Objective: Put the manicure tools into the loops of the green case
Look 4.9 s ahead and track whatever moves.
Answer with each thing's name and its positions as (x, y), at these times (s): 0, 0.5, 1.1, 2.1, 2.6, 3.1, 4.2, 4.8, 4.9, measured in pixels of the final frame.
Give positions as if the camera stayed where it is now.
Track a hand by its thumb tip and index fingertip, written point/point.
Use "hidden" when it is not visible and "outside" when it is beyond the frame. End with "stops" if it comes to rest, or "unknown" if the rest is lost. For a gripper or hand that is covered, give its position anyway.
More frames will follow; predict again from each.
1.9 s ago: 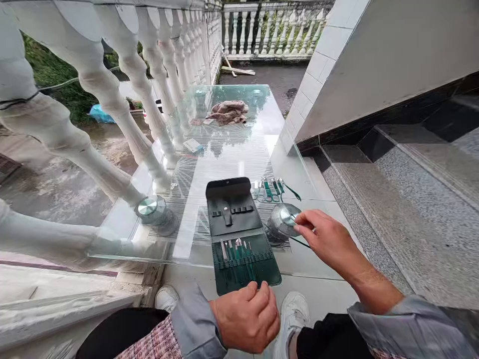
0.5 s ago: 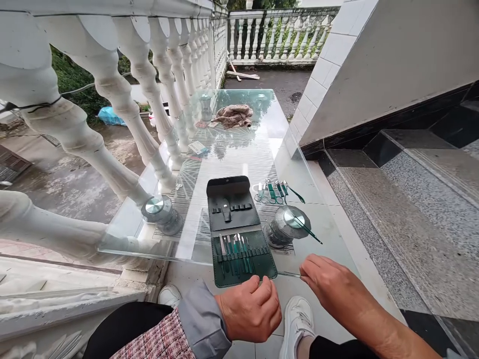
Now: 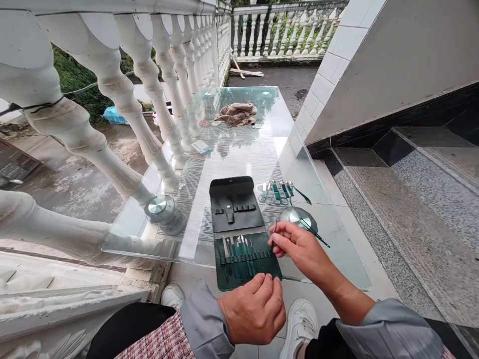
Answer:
slim green manicure pick: (272, 241) (256, 237) (254, 245) (254, 250) (254, 254) stops
thin metal manicure tool: hidden hidden hidden hidden hidden (306, 224) (315, 208) (301, 221) (287, 224)
right hand: (270, 234)/(269, 233) (255, 234)/(255, 232) (253, 244)/(253, 237) (252, 231)/(262, 242) (255, 237)/(255, 241) (315, 227)/(314, 228) (313, 212)/(314, 216) (297, 224)/(301, 203) (282, 230)/(284, 210)

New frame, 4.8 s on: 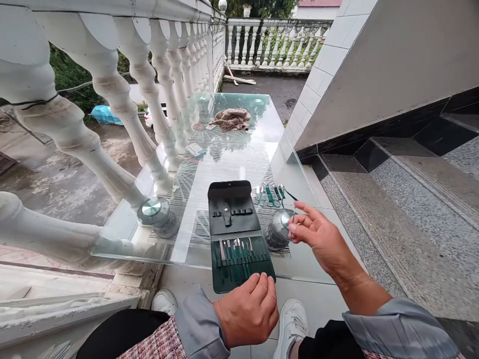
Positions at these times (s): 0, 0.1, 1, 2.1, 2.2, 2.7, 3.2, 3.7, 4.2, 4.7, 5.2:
thin metal manicure tool: (293, 221) (279, 225) (255, 235) (253, 245) (252, 248) (256, 252) (258, 256) stops
green-handled manicure tool: hidden hidden hidden hidden hidden hidden (295, 224) (295, 227) (289, 226) (275, 237) (263, 239)
right hand: (289, 223)/(292, 204) (275, 230)/(277, 211) (254, 233)/(249, 225) (254, 241)/(250, 241) (253, 241)/(251, 245) (257, 238)/(253, 241) (316, 230)/(314, 229) (303, 230)/(303, 235) (289, 233)/(287, 224) (271, 233)/(275, 244) (261, 237)/(260, 233)

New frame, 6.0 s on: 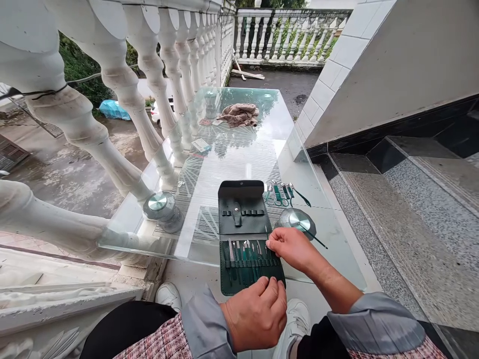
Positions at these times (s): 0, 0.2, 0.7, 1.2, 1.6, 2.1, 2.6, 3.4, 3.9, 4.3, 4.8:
green-handled manicure tool: (269, 245) (268, 247) (269, 249) (270, 251) (274, 252) stops
long dark green manicure tool: (317, 238) (317, 238) (317, 238) (317, 238) (317, 238) (317, 238) (306, 229) (302, 230) (293, 243) (285, 237) (278, 242)
left hand: (287, 318)/(284, 301) (286, 318)/(285, 301) (287, 318)/(285, 301) (285, 317)/(284, 301) (286, 317)/(285, 302) (284, 315)/(283, 300) (285, 315)/(284, 300) (294, 342)/(291, 324) (289, 325)/(291, 306) stops
right hand: (269, 243)/(274, 250) (269, 249)/(275, 256) (267, 233)/(270, 241) (272, 240)/(275, 247) (275, 241)/(280, 248) (316, 222)/(315, 226) (310, 228)/(309, 235) (309, 233)/(302, 230) (290, 234)/(288, 234) (283, 228)/(284, 230) (274, 235)/(276, 232)

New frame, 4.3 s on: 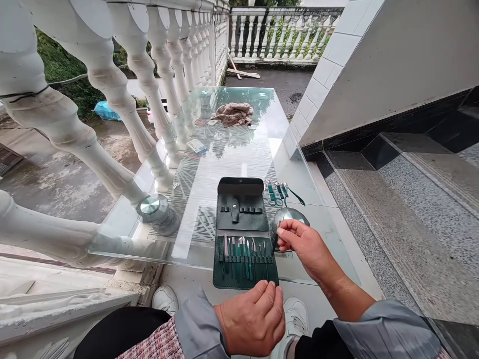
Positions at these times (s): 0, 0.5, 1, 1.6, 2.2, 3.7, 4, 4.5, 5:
long dark green manicure tool: (278, 238) (271, 244) (270, 251) (268, 255) (266, 262) (268, 264) hidden hidden hidden
left hand: (282, 327)/(285, 307) (281, 326)/(282, 308) (281, 324)/(282, 307) (281, 347)/(281, 326) (277, 335)/(277, 316) (282, 343)/(280, 327) (276, 347)/(272, 337) (272, 350)/(267, 346) (272, 346)/(265, 343)
right hand: (276, 229)/(278, 231) (267, 236)/(269, 234) (271, 254)/(273, 254) (273, 249)/(267, 254) (262, 241)/(254, 244) (264, 259)/(274, 264) (251, 269)/(254, 272) (243, 279)/(241, 260) (243, 277)/(241, 258)

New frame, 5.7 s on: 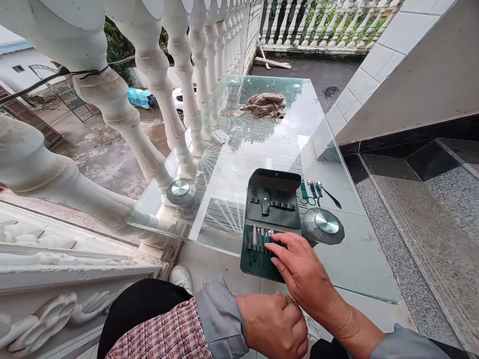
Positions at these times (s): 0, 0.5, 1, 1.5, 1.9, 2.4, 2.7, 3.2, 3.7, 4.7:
left hand: (301, 339)/(294, 332) (298, 336)/(290, 330) (291, 322)/(286, 313) (288, 316)/(283, 306) (291, 318)/(285, 308) (294, 301)/(298, 281) (297, 296)/(290, 269) (292, 289)/(293, 263) (305, 322)/(314, 309) (244, 185)/(255, 181)
right hand: (277, 257)/(265, 246) (269, 254)/(260, 239) (272, 232)/(253, 227) (292, 216)/(284, 203) (316, 231)/(310, 226) (305, 244)/(293, 239) (299, 252)/(282, 247) (290, 256)/(275, 251) (398, 241)/(405, 218) (310, 185)/(305, 182)

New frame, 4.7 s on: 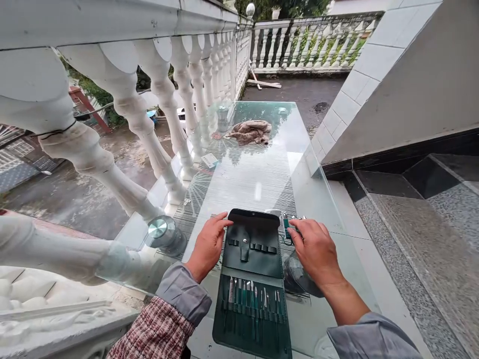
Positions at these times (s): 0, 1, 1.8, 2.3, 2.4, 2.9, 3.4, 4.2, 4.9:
green manicure case: (252, 279) (253, 280) (247, 290) (246, 294) (246, 293) (246, 297) (247, 296) (246, 288) (247, 288)
large nail clipper: (287, 226) (317, 214) (293, 241) (256, 248) (250, 247) (239, 252) (236, 258) hidden hidden
left hand: (220, 230)/(233, 224) (235, 242)/(242, 226) (225, 251)/(229, 254) (231, 260)/(237, 262) (230, 263)/(236, 266) (229, 262)/(233, 266) (228, 263)/(235, 257) (239, 260)/(243, 247) (239, 259)/(244, 244)
right hand: (291, 228)/(287, 222) (317, 217)/(318, 210) (294, 246)/(286, 216) (253, 242)/(256, 229) (249, 240)/(253, 228) (239, 249)/(236, 242) (241, 247)/(233, 242) (333, 229)/(335, 219) (313, 234)/(313, 225)

